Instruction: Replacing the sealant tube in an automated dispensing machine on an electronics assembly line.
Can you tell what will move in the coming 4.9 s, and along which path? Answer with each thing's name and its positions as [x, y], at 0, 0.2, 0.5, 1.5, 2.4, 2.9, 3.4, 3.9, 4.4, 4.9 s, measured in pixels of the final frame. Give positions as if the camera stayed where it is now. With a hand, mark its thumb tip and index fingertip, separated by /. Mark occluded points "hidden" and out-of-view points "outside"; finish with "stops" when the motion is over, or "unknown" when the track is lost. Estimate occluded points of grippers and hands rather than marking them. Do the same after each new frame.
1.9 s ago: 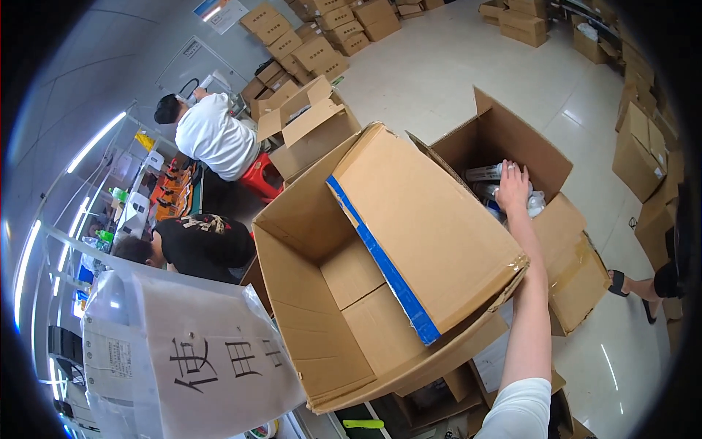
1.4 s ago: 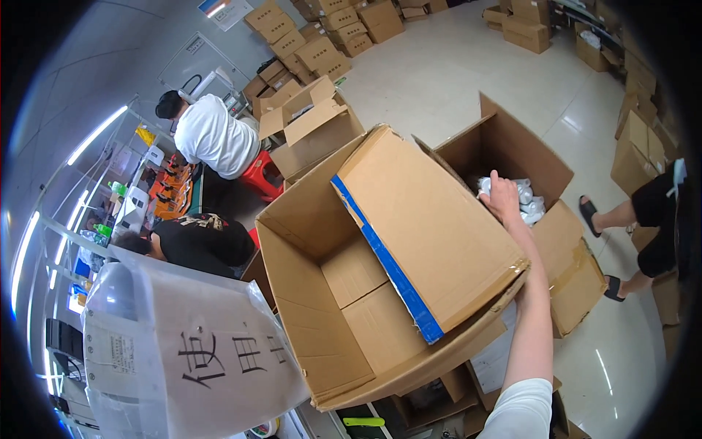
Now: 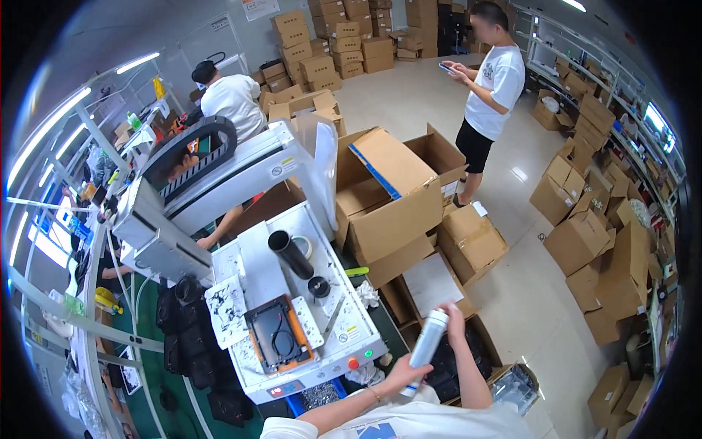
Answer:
white and silver sealant tube: [424, 349] [381, 349] [363, 358] [359, 320] [372, 335] [362, 344] [364, 364] [353, 385] [365, 388] [395, 395]
lime green folding knife: [356, 271] [356, 271] [356, 271] [415, 310] [394, 353] [403, 356] [465, 350] [411, 360] [421, 377] [426, 383]
left hand: [432, 367]/[426, 363] [396, 366]/[390, 364] [382, 374]/[374, 368] [381, 342]/[371, 330] [385, 357]/[381, 347] [374, 363]/[373, 354] [375, 383]/[372, 377] [364, 404]/[360, 399] [376, 402]/[371, 401] [402, 407]/[386, 404]
right hand: [448, 303]/[439, 307] [375, 277]/[372, 272] [366, 274]/[363, 266] [412, 320]/[410, 312] [395, 362]/[397, 355] [413, 358]/[410, 351] [465, 351]/[458, 350] [415, 362]/[422, 361] [417, 383]/[420, 379] [426, 381]/[423, 381]

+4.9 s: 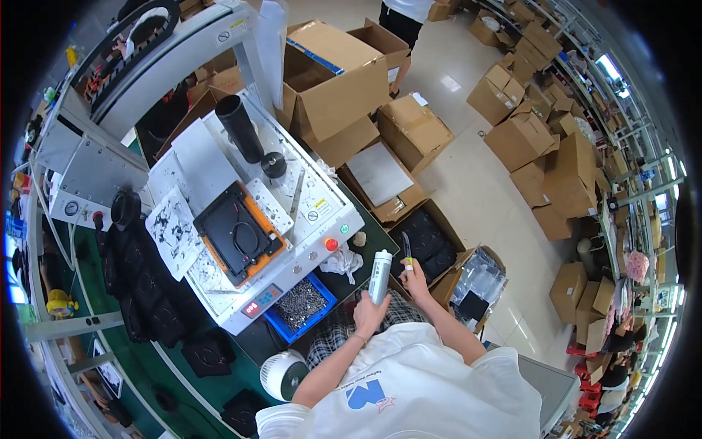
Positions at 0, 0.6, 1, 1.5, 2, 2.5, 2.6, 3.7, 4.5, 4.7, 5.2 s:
white and silver sealant tube: [377, 283] [366, 272] [366, 280] [380, 287] [371, 274] [359, 275] stops
lime green folding knife: [408, 260] [398, 242] [412, 244] [411, 250] [412, 244] [400, 254] [399, 255] [396, 254] [397, 256] [393, 251] [398, 254]
left hand: [390, 295]/[370, 297] [379, 276]/[365, 258] [385, 268]/[378, 253] [388, 288]/[373, 279] [398, 259]/[385, 246] [387, 262]/[374, 249] stops
right hand: [406, 261]/[402, 262] [387, 252]/[396, 247] [408, 247]/[407, 249] [407, 255]/[407, 258] [412, 239]/[415, 254] [401, 249]/[408, 269] stops

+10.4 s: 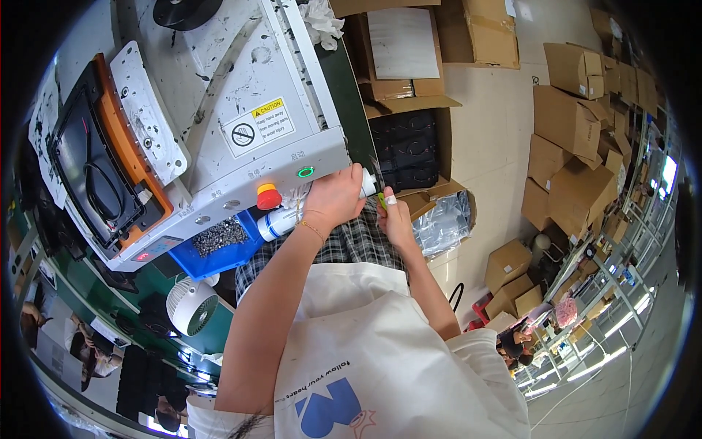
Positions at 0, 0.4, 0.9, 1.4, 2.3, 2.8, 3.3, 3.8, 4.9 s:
lime green folding knife: [381, 195] [382, 196] [382, 193] [379, 190] [375, 182] [386, 197] [379, 187] [382, 183] [383, 193]
right hand: [387, 187]/[379, 214] [390, 186]/[382, 215] [385, 184]/[381, 212] [388, 188]/[383, 205] [382, 186]/[382, 197] [388, 195]/[388, 202] [386, 189]/[385, 199] [388, 184]/[389, 192] [386, 177]/[380, 200]

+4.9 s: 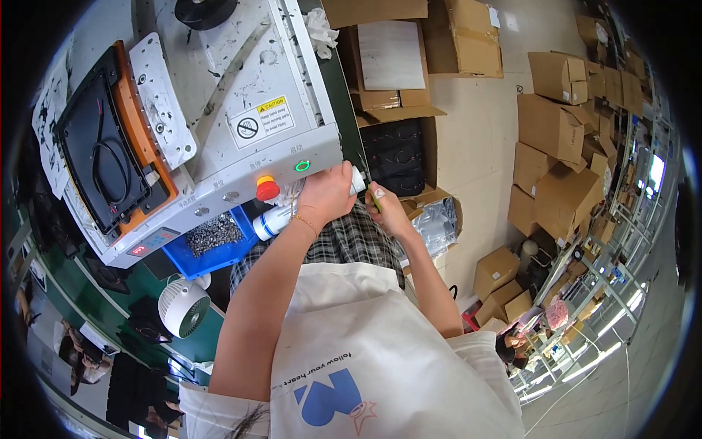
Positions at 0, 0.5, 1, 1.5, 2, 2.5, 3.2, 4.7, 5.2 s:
lime green folding knife: [373, 195] [375, 196] [368, 180] [371, 188] [366, 182] [365, 176] [365, 173] [366, 181] [368, 185]
right hand: [376, 180]/[370, 202] [374, 177]/[370, 203] [372, 181]/[371, 207] [373, 185]/[371, 207] [371, 185]/[370, 206] [368, 179]/[368, 198] [368, 180]/[370, 202] [369, 182]/[372, 206] [371, 193]/[373, 216]

